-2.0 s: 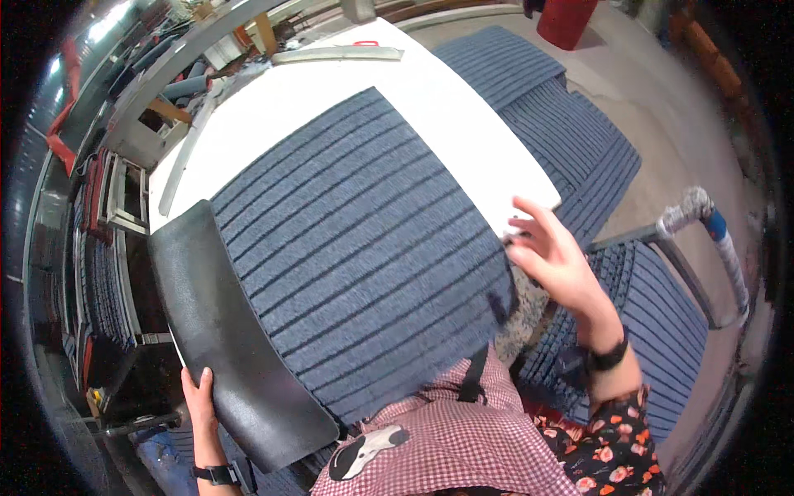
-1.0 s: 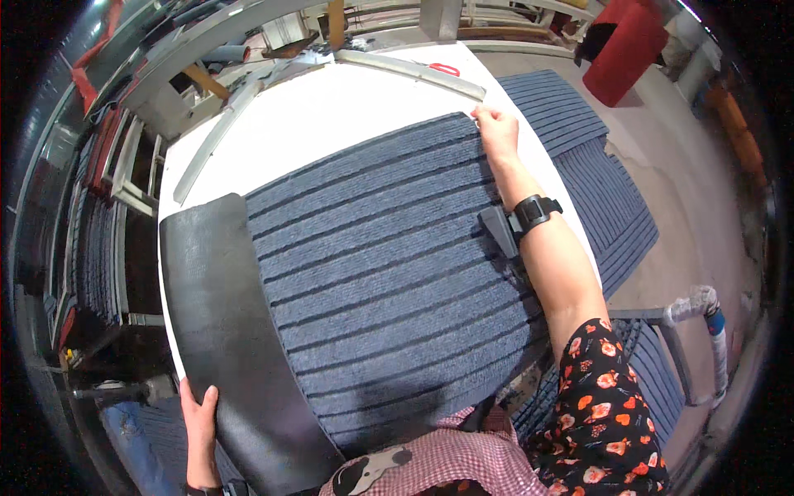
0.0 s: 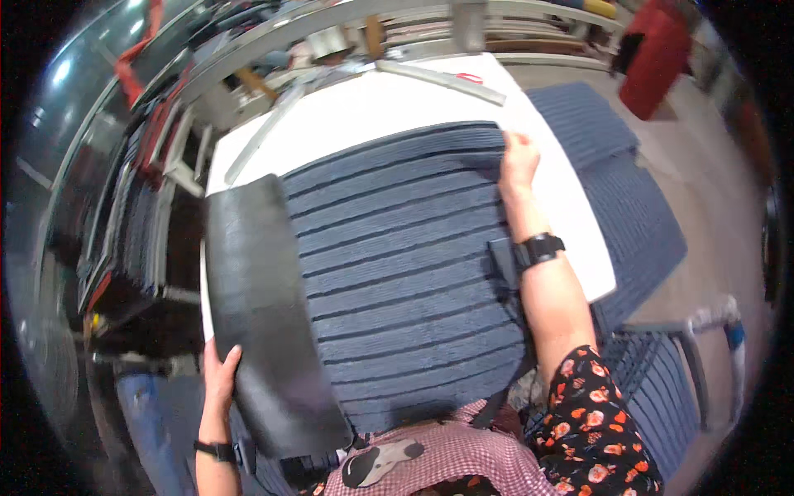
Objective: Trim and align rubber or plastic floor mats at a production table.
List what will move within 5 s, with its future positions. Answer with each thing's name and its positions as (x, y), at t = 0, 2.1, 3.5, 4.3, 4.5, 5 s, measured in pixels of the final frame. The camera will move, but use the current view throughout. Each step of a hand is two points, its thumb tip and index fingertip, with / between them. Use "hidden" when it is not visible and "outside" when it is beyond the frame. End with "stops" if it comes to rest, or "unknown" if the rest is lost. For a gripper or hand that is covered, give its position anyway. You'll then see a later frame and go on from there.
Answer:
blue ribbed floor mat with black backing: (370, 279) (676, 426) (650, 429) (644, 440) (648, 431) (642, 436)
left hand: (237, 349)/(219, 331) (511, 254)/(507, 212) (452, 290)/(452, 270) (449, 299)/(451, 284) (441, 301)/(445, 286) (461, 334)/(470, 301)

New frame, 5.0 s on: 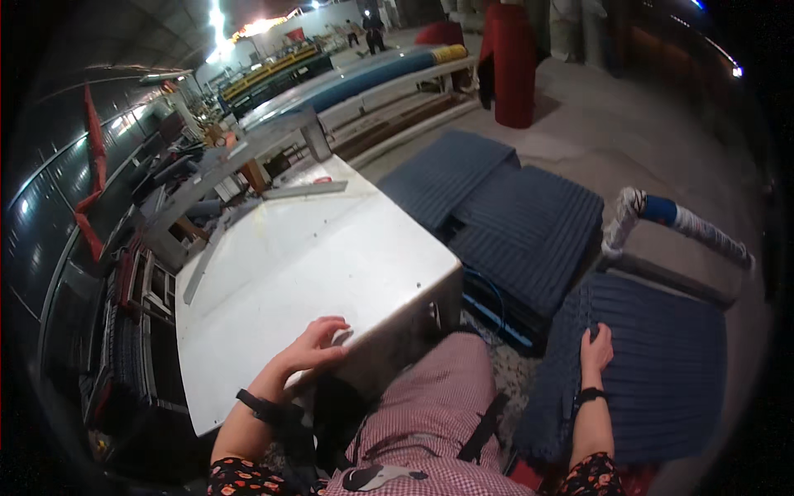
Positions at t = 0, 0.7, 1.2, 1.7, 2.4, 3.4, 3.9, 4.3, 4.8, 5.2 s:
blue ribbed floor mat with black backing: (651, 366) (648, 343) stops
blue ribbed floor mat with black backing: (447, 174) (447, 174) (447, 174) (429, 174) (429, 115) (275, 261) (325, 277) (407, 175) (304, 293) (255, 306)
left hand: (344, 350)/(346, 327) (370, 251)/(369, 219) (366, 257)/(364, 240) (367, 253)/(368, 239) (356, 273)/(359, 253) (218, 337)/(244, 326) (230, 302)/(233, 305) (210, 109)/(206, 100) (218, 357)/(216, 353) (228, 353)/(212, 346)
right hand: (590, 331)/(601, 324) (558, 289)/(563, 285) (441, 231)/(451, 226) (433, 213)/(436, 221) (484, 53)/(466, 53) (161, 384)/(169, 377) (525, 306)/(531, 321) (524, 312)/(507, 318) (497, 296)/(500, 283) (296, 334)/(313, 315)

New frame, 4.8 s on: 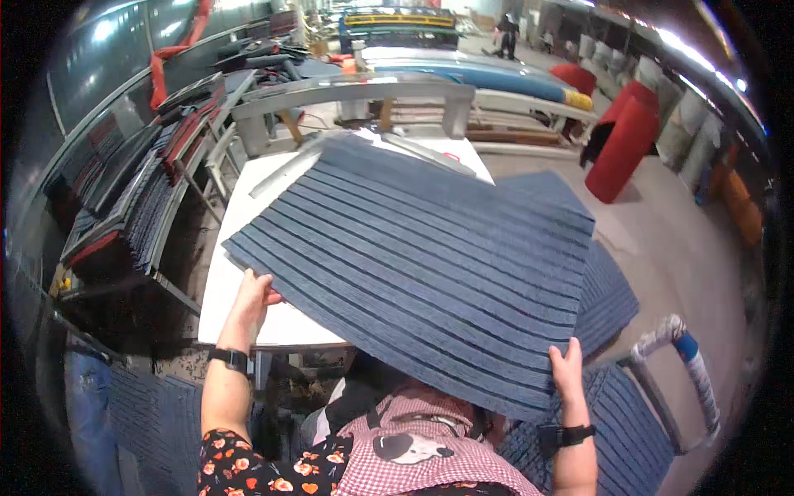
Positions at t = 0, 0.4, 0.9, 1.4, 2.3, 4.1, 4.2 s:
blue ribbed floor mat with black backing: (428, 267) (379, 253) (359, 249) (370, 239) (371, 230) (371, 223) (368, 222)
left hand: (271, 274)/(268, 268) (282, 275)/(264, 258) (286, 281)/(268, 259) (286, 277)/(267, 264) (260, 238)/(250, 234) (278, 230)/(273, 218) (277, 228)/(271, 214)
right hand: (557, 344)/(563, 335) (403, 301)/(414, 287) (440, 315)/(484, 291) (464, 289)/(488, 273) (441, 289)/(462, 275) stops

